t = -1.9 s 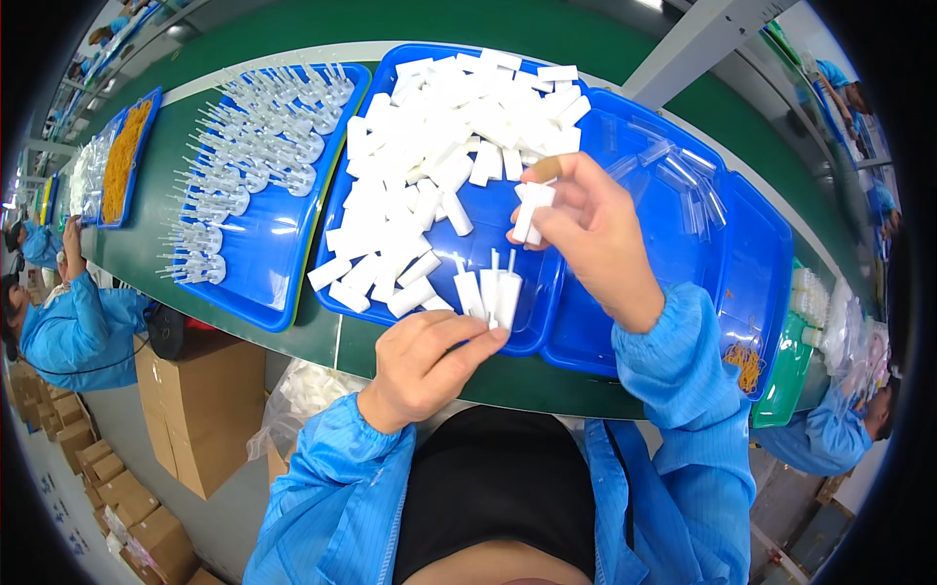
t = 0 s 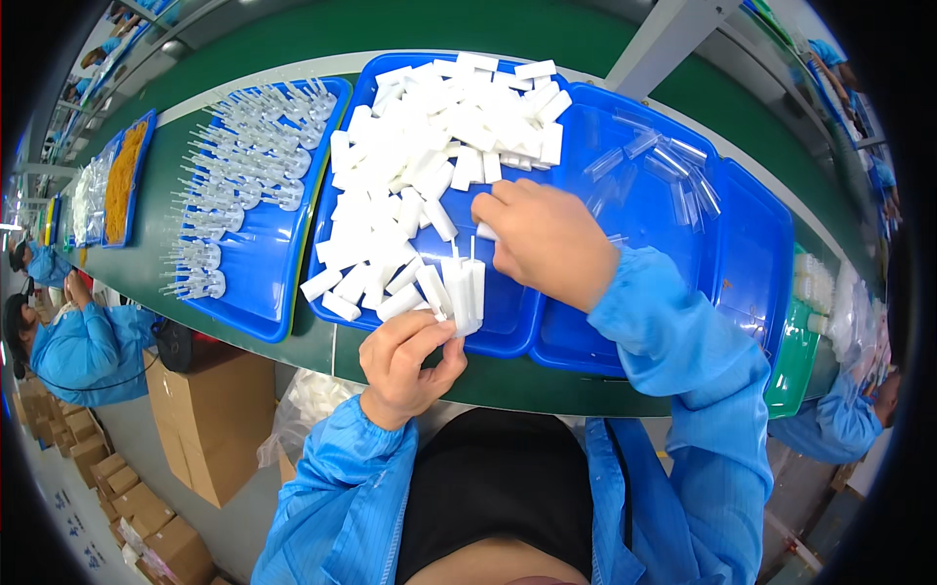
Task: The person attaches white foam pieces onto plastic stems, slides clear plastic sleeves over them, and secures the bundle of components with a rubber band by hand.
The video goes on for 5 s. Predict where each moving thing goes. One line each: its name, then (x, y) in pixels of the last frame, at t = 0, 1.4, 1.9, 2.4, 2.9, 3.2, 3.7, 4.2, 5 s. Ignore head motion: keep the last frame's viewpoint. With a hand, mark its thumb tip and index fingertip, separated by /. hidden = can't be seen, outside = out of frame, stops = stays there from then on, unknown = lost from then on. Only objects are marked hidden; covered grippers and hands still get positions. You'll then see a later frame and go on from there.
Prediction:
plastic stem holder with white foam pieces: (455, 294) (504, 310) (501, 309) (498, 300) (550, 313) (547, 324) (557, 312) stops
white foam piece: (486, 231) (526, 278) (513, 308) (509, 303) (559, 328) (542, 329) (552, 322) hidden hidden
clear plastic sleeve: hidden hidden (605, 245) (605, 245) (605, 245) (605, 245) (612, 261) (613, 314) (608, 313)
left hand: (449, 333)/(445, 323) (480, 356)/(508, 338) (478, 355)/(509, 334) (479, 338)/(488, 328) (530, 333)/(520, 275) (550, 348)/(549, 312) (558, 337)/(558, 307) (556, 337)/(556, 313) (555, 336)/(564, 309)
right hand: (509, 235)/(494, 215) (545, 262)/(530, 249) (533, 283)/(517, 284) (526, 297)/(516, 281) (580, 320)/(575, 303) (599, 332)/(600, 316) (611, 273)/(612, 243) (599, 315)/(632, 280) (589, 320)/(628, 290)

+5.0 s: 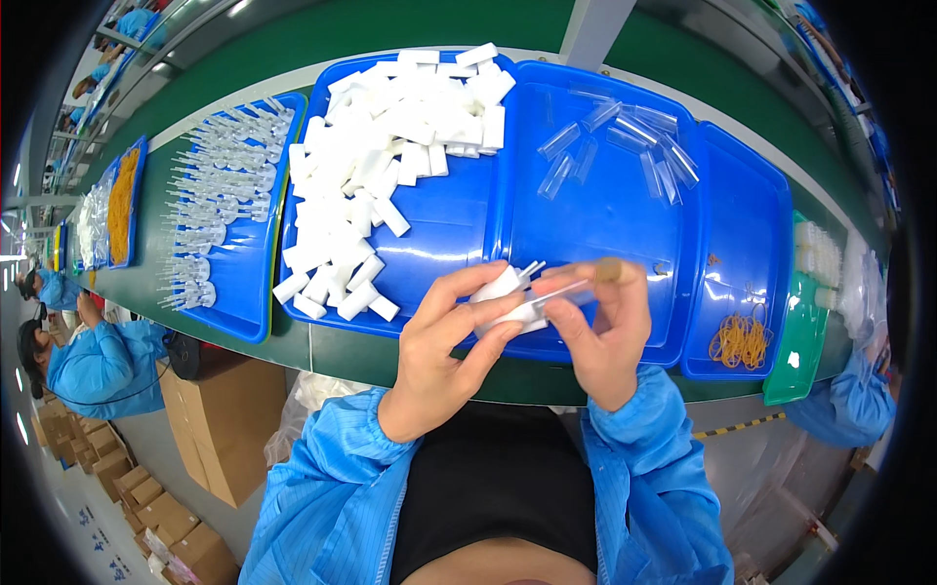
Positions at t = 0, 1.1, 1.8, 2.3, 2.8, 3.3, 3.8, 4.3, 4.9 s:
plastic stem holder with white foam pieces: (505, 304) (520, 289) (542, 309) (513, 295) (509, 290) (503, 298) (506, 288) (509, 280) (533, 305)
clear plastic sleeve: (561, 298) (536, 292) (563, 317) (538, 307) hidden hidden hidden hidden hidden
clear plastic sleeve: (584, 159) (584, 159) (591, 165) (608, 219) (563, 274) (552, 302) (543, 288) (525, 274) (548, 313)
left hand: (511, 324)/(517, 296) (508, 324)/(487, 254) (530, 334)/(534, 298) (513, 324)/(514, 289) (508, 314)/(507, 277) (503, 310)/(506, 286) (504, 313)/(506, 278) (507, 314)/(507, 262) (510, 316)/(511, 269)
right hand: (544, 306)/(585, 272) (524, 324)/(549, 253) (617, 179)/(594, 154) (586, 248)/(597, 187) (551, 290)/(571, 233) (531, 314)/(560, 269) (532, 303)/(545, 255) (509, 312)/(546, 218) (529, 335)/(552, 274)

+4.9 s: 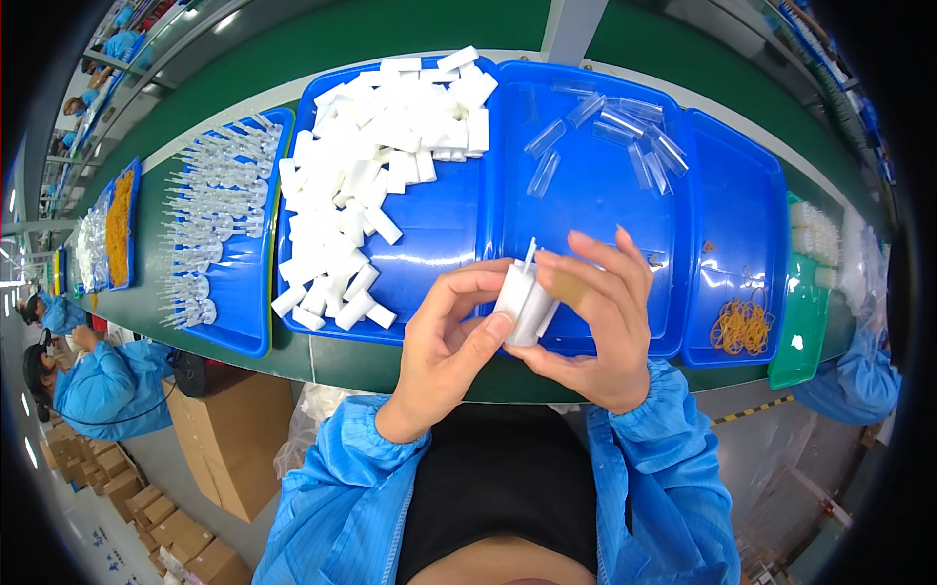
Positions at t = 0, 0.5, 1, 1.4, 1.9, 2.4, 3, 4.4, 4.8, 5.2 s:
plastic stem holder with white foam pieces: (524, 304) (529, 302) (508, 294) (512, 293) (506, 294) (504, 302) (502, 289) (541, 294) (529, 285) (514, 293)
clear plastic sleeve: (543, 174) (539, 182) (571, 233) (581, 249) (557, 276) (551, 302) (534, 278) (555, 299) (551, 287) hidden
clear plastic sleeve: (545, 139) (545, 139) (545, 139) (545, 139) (545, 139) (545, 139) (545, 139) (545, 139) (539, 140) (579, 184)
left hand: (502, 317)/(500, 270) (515, 329)/(508, 294) (507, 327)/(501, 292) (510, 323)/(504, 288) (507, 322)/(499, 288) (509, 314)/(506, 294) (501, 310)/(502, 275) (523, 314)/(517, 263) (523, 309)/(521, 274) (512, 324)/(509, 291)
right hand: (524, 334)/(540, 272) (567, 195)/(541, 172) (555, 247)/(570, 184) (569, 256)/(584, 204) (537, 294)/(567, 241) (528, 311)/(563, 270) (524, 301)/(549, 237) (545, 322)/(562, 265) (573, 184)/(550, 140) (568, 212)/(559, 181)

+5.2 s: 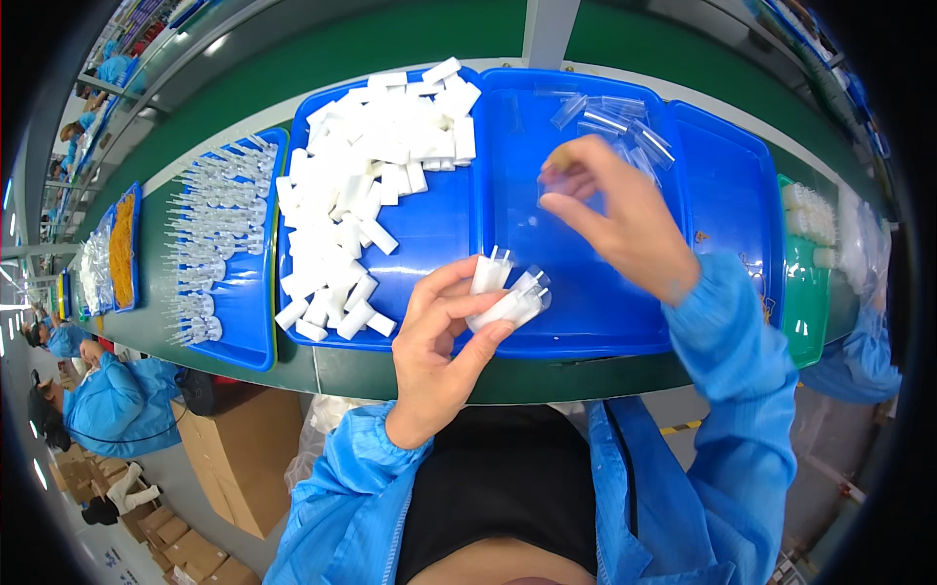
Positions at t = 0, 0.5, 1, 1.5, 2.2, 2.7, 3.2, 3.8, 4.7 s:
plastic stem holder with white foam pieces: (505, 295) (504, 300) (504, 299) (500, 309) (490, 284) (532, 285) (536, 307) (524, 307) (495, 298)
clear plastic sleeve: (564, 184) (560, 272) (554, 285) (543, 307) (508, 274) (544, 284) hidden hidden hidden
clear plastic sleeve: (510, 111) (510, 111) (510, 111) (510, 111) (510, 111) (510, 111) (510, 111) (522, 160) (544, 275)
left hand: (505, 327)/(500, 294) (505, 327)/(502, 296) (508, 328)/(500, 294) (506, 328)/(499, 305) (494, 317)/(482, 272) (532, 333)/(514, 265) (531, 320)/(530, 281) (530, 338)/(525, 303) (506, 327)/(501, 294)
right hand: (553, 213)/(542, 183) (559, 280)/(579, 219) (541, 298)/(568, 248) (529, 317)/(551, 276) (515, 313)/(532, 226) (529, 312)/(554, 230) (538, 344)/(554, 264) (525, 111)/(521, 91) (541, 283)/(563, 225)

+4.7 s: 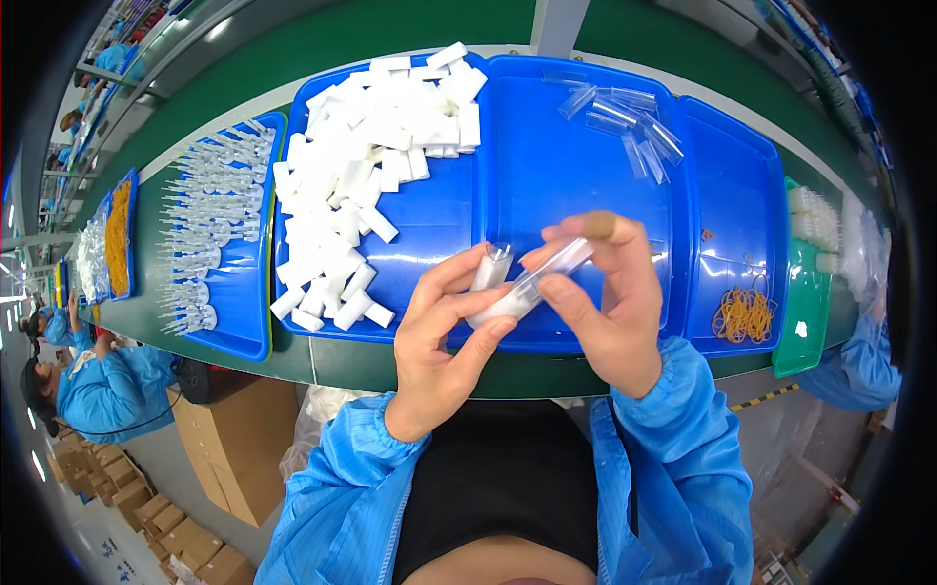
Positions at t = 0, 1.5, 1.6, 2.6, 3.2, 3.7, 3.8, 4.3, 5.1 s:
plastic stem holder with white foam pieces: (501, 290) (506, 275) (509, 277) (516, 293) (566, 300) (569, 286) (567, 283) (567, 283) (418, 267)
clear plastic sleeve: (553, 268) (517, 271) (519, 275) hidden hidden hidden hidden hidden hidden
yellow rubber band: hidden hidden hidden hidden hidden hidden (744, 286) (681, 294) (522, 303)
left hand: (511, 319)/(507, 286) (512, 315)/(499, 252) (519, 318)/(505, 254) (530, 309)/(528, 260) (604, 329)/(593, 292) (613, 329)/(592, 274) (612, 320)/(591, 272) (622, 324)/(599, 286) (477, 280)/(468, 269)
right hand: (550, 276)/(575, 217) (512, 312)/(529, 211) (511, 305)/(530, 208) (536, 339)/(539, 274) (576, 359)/(595, 288) (761, 288)/(764, 285) (754, 282)/(758, 285) (717, 285)/(711, 283) (646, 379)/(623, 301)

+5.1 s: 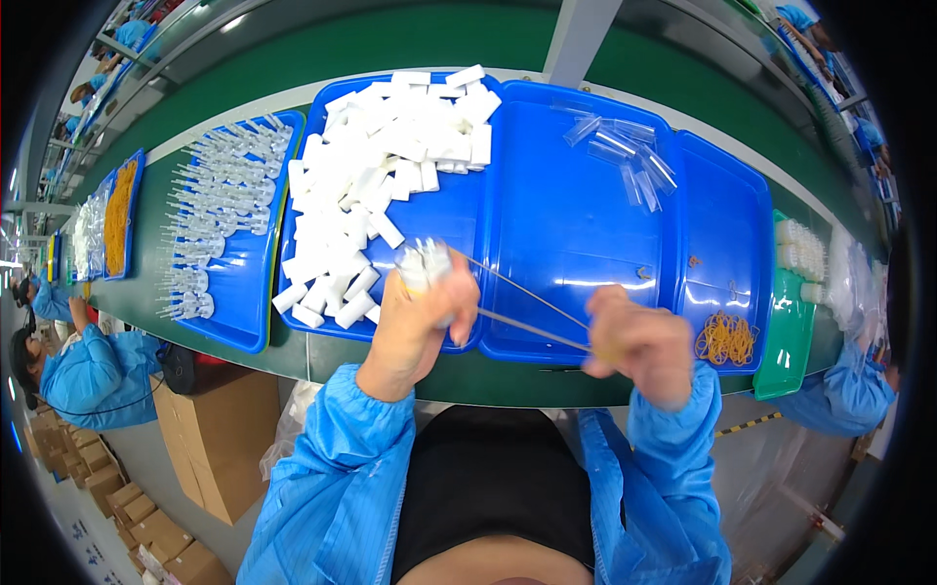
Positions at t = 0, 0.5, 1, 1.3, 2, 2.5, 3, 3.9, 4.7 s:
plastic stem holder with white foam pieces: (425, 271) (512, 337) (530, 343) (505, 339) (569, 324) (547, 341) (541, 346) (544, 327) (600, 305)
yellow rubber band: (520, 310) (552, 323) (556, 326) (558, 328) (546, 318) (546, 338) (542, 346) (544, 334) (607, 303)
left hand: (480, 286)/(470, 277) (546, 348)/(519, 240) (532, 367)/(546, 341) (559, 361)/(528, 272) (560, 372)/(545, 257) (537, 393)/(531, 292) (533, 399)/(521, 300) (531, 314)/(540, 286) (565, 344)/(575, 285)
right hand: (632, 387)/(613, 312) (530, 376)/(570, 242) (528, 429)/(513, 420) (601, 389)/(574, 263) (558, 350)/(574, 295) (553, 404)/(563, 298) (550, 390)/(558, 298) (529, 361)/(561, 302) (636, 302)/(630, 260)

